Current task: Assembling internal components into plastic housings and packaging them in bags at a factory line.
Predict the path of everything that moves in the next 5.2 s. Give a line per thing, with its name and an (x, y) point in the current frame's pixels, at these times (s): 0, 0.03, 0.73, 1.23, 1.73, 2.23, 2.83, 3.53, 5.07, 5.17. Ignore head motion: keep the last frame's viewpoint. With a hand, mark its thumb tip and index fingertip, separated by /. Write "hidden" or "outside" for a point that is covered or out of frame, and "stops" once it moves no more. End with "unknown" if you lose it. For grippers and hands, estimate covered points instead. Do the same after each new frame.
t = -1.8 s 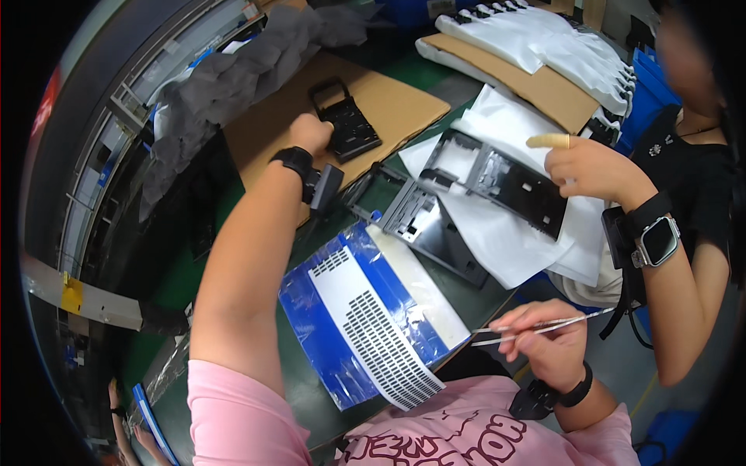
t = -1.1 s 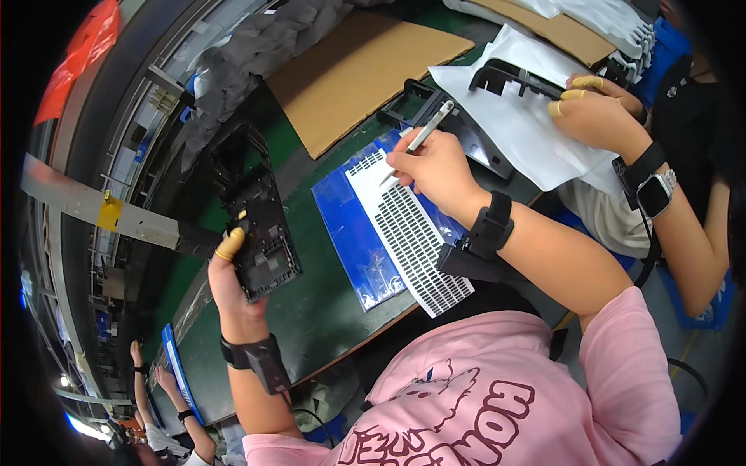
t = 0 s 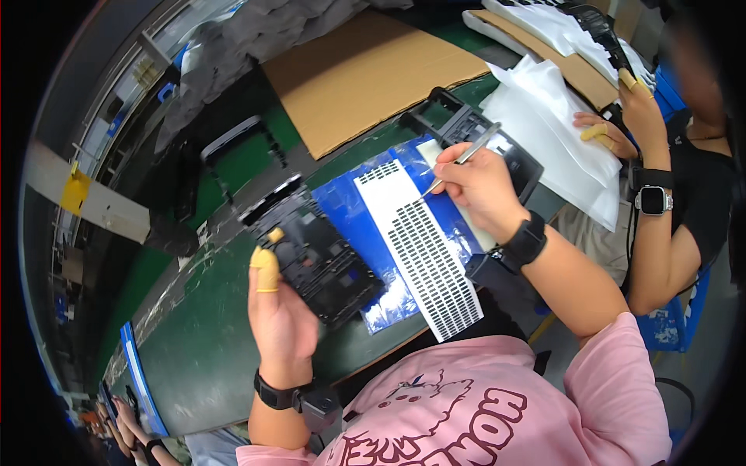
metal tweezers: (462, 160) (460, 161) (384, 248) (377, 247) (375, 240) (433, 160) (438, 164) (366, 231) stops
black plastic housing: (305, 242) (306, 245) (280, 265) (280, 262) (286, 258) (280, 247) (269, 247) (278, 257) hidden (257, 265)
left hand: (261, 257)/(284, 230) (263, 257)/(287, 232) (274, 267)/(296, 243) (269, 268)/(290, 243) (305, 291)/(285, 245) (316, 305)/(265, 244) (219, 281)/(246, 248) (275, 271)/(299, 246) unknown
right hand: (437, 169)/(439, 162) (433, 174)/(435, 166) (357, 268)/(354, 248) (351, 270)/(346, 247) (345, 266)/(342, 246) (410, 175)/(410, 164) (417, 178)/(416, 169) (336, 257)/(334, 236) stops

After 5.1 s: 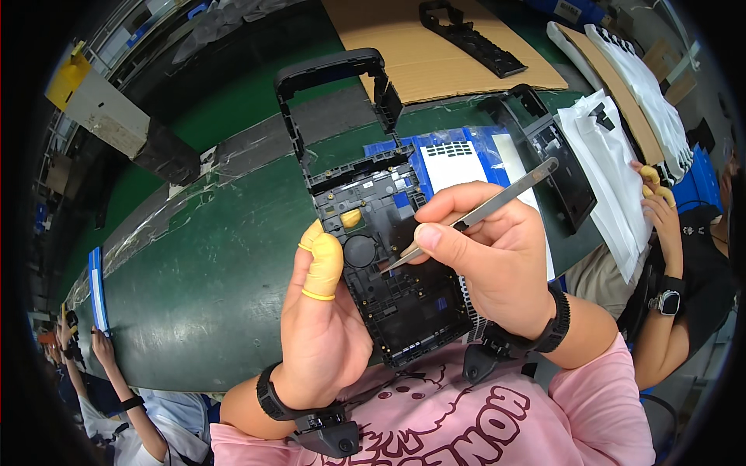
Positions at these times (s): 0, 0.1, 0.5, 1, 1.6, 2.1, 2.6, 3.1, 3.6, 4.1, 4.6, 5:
metal tweezers: (471, 218) (470, 219) (479, 207) (576, 189) (466, 203) stops
black plastic housing: hidden (381, 246) (370, 235) (288, 67) (195, 33) (195, 33) (195, 33) (195, 33) hidden hidden hidden hidden
glossy black plastic housing: (555, 161) (555, 161) (555, 161) (555, 161) (555, 161) (555, 161) (555, 161) (555, 161) (555, 161) (554, 157) (576, 165) (513, 193)
small piece of masking tape: hidden hidden hidden hidden hidden outside outside outside (611, 114) (618, 153) (621, 225) (604, 323)
right hand: (427, 233)/(422, 215) (426, 236)/(420, 215) (450, 214)/(445, 194) (541, 190)/(532, 196) outside outside outside outside (632, 121)/(609, 111) (636, 269)/(637, 235) (640, 344)/(655, 266) (598, 410)/(614, 340)

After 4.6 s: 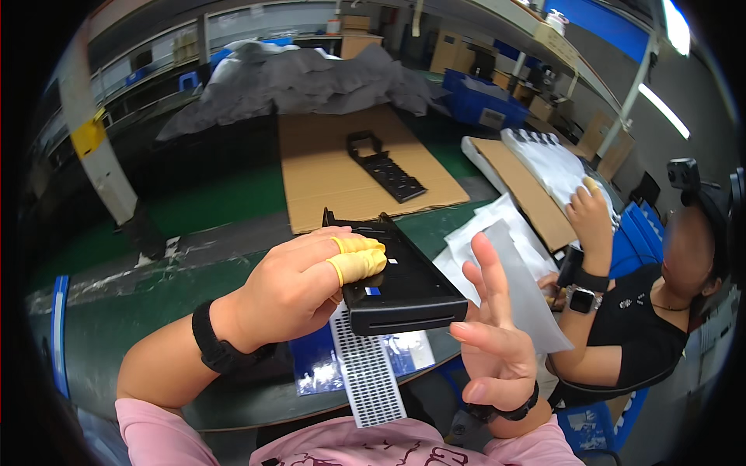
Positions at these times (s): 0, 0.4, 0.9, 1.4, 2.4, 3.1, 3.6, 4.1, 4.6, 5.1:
glossy black plastic housing: (396, 274) (288, 296) (291, 295) (303, 284) (539, 313) (540, 318) (467, 311) (403, 288) (263, 350) (267, 349)
white foam bag: hidden hidden hidden (494, 254) (494, 254) (441, 259) (213, 258) (187, 280) (180, 284) (182, 287)
small piece of masking tape: (387, 309) (350, 358) (318, 356) (336, 345) hidden hidden hidden hidden (323, 410) (330, 406)
left hand: (359, 286)/(374, 262) (282, 303)/(298, 284) (288, 309)/(296, 290) (291, 310)/(301, 285) (468, 265)/(504, 243) (404, 274)/(395, 260) (227, 303)/(202, 300) (220, 344)/(210, 319) (211, 317)/(205, 313) (217, 324)/(207, 318)
right hand: (463, 395)/(448, 334) (378, 423)/(351, 366) (346, 393)/(317, 363) (355, 349)/(352, 300) (516, 379)/(512, 348) (517, 379)/(515, 353) (469, 370)/(455, 333) (429, 344)/(403, 303) (318, 372)/(299, 350) (319, 367)/(300, 346)

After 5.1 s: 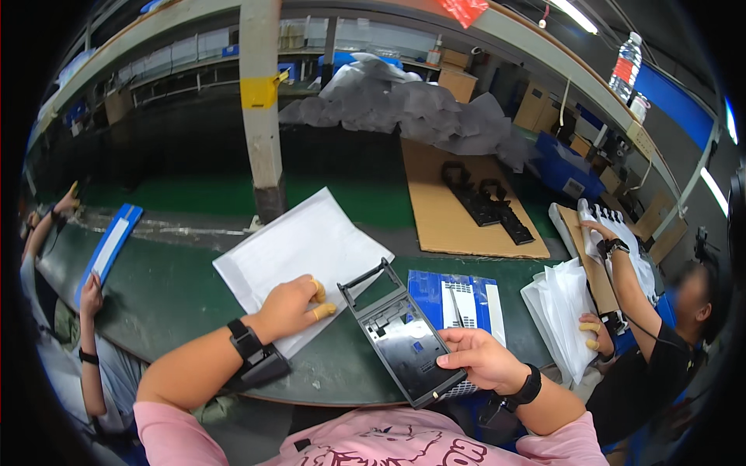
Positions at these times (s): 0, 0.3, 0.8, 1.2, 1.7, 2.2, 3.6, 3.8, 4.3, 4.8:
glossy black plastic housing: (403, 338) (410, 347) (407, 348) (429, 333) (403, 345) (430, 358) (463, 354) (461, 344) (467, 356) (464, 300)
white foam bag: (303, 266) (303, 266) (308, 277) (305, 274) (353, 254) (395, 301) (508, 288) (498, 287) (507, 249) (502, 309)
small piece of masking tape: (435, 395) (442, 403) (433, 404) (443, 400) (431, 388) (447, 386) (440, 380) (434, 378) (444, 376) hidden
left hand: (329, 309)/(318, 300) (323, 303)/(316, 298) (334, 300)/(330, 303) (334, 289)/(331, 287) (322, 265)/(322, 258) (393, 288)/(392, 276) (437, 341)/(435, 329) (424, 323)/(413, 306) (392, 337)/(395, 317) (443, 373)/(454, 350)
right hand: (439, 360)/(421, 342) (447, 368)/(429, 350) (442, 372)/(426, 353) (455, 371)/(444, 345) (429, 358)/(416, 341) (455, 362)/(442, 343) (478, 359)/(474, 335) (467, 360)/(465, 332) (481, 359)/(492, 321) (445, 329)/(433, 319)

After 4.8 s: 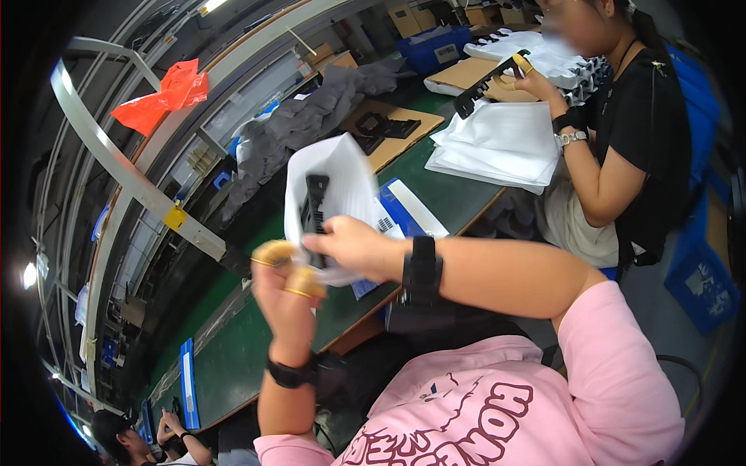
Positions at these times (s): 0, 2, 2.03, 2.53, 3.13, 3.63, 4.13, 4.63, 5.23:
metal tweezers: (371, 225) (371, 225) (371, 225) (371, 225) (371, 225) (371, 225) (371, 225) (375, 226) (371, 185)
white foam bag: (336, 198) (291, 208) (289, 209) (302, 225) (275, 192) hidden hidden hidden hidden
left hand: (301, 267)/(290, 248) (255, 256)/(255, 243) (255, 255)/(256, 242) (266, 268)/(256, 245) (256, 262)/(257, 258) (274, 310)/(272, 297) (269, 302)/(269, 295) (321, 193)/(319, 189) (315, 155)/(316, 164)
right hand: (306, 241)/(320, 243) (302, 157)/(305, 122) (310, 167)/(308, 144) (337, 185)/(330, 190) (279, 167)/(285, 163) (254, 179)/(259, 181) (360, 205)/(372, 198) (379, 235)/(391, 231) (376, 180)/(371, 186)

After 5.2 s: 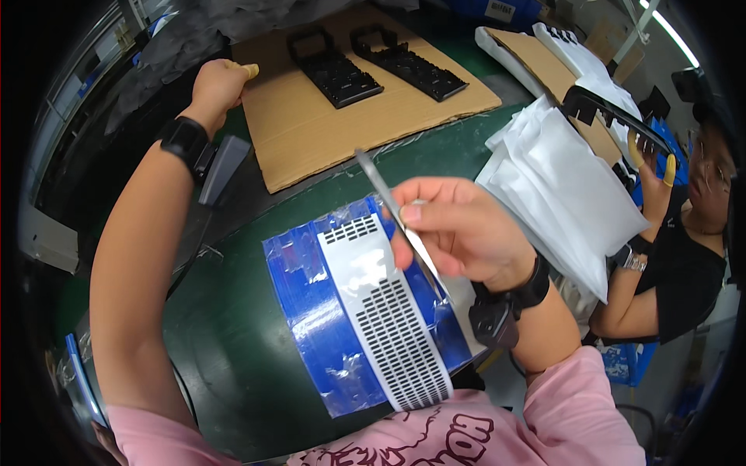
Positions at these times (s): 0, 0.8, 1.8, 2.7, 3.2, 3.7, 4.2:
metal tweezers: (401, 224) (398, 222) (405, 202) (413, 196) (369, 182) (316, 238) (316, 239)
black plastic housing: (335, 72) (336, 75) (211, 296) (271, 219) (259, 221) (267, 226) (265, 228)
left hand: (261, 62)/(255, 78) (312, 67)/(292, 82) (139, 348)/(160, 299) (221, 217)/(250, 197) (224, 222)/(244, 197) (226, 234)/(250, 207) (228, 235)/(246, 207)
right hand: (413, 211)/(390, 214) (386, 230)/(353, 233) (373, 213)/(380, 212) (385, 207)/(398, 199) (369, 190)/(378, 176) (320, 245)/(327, 222) (321, 245)/(326, 221)

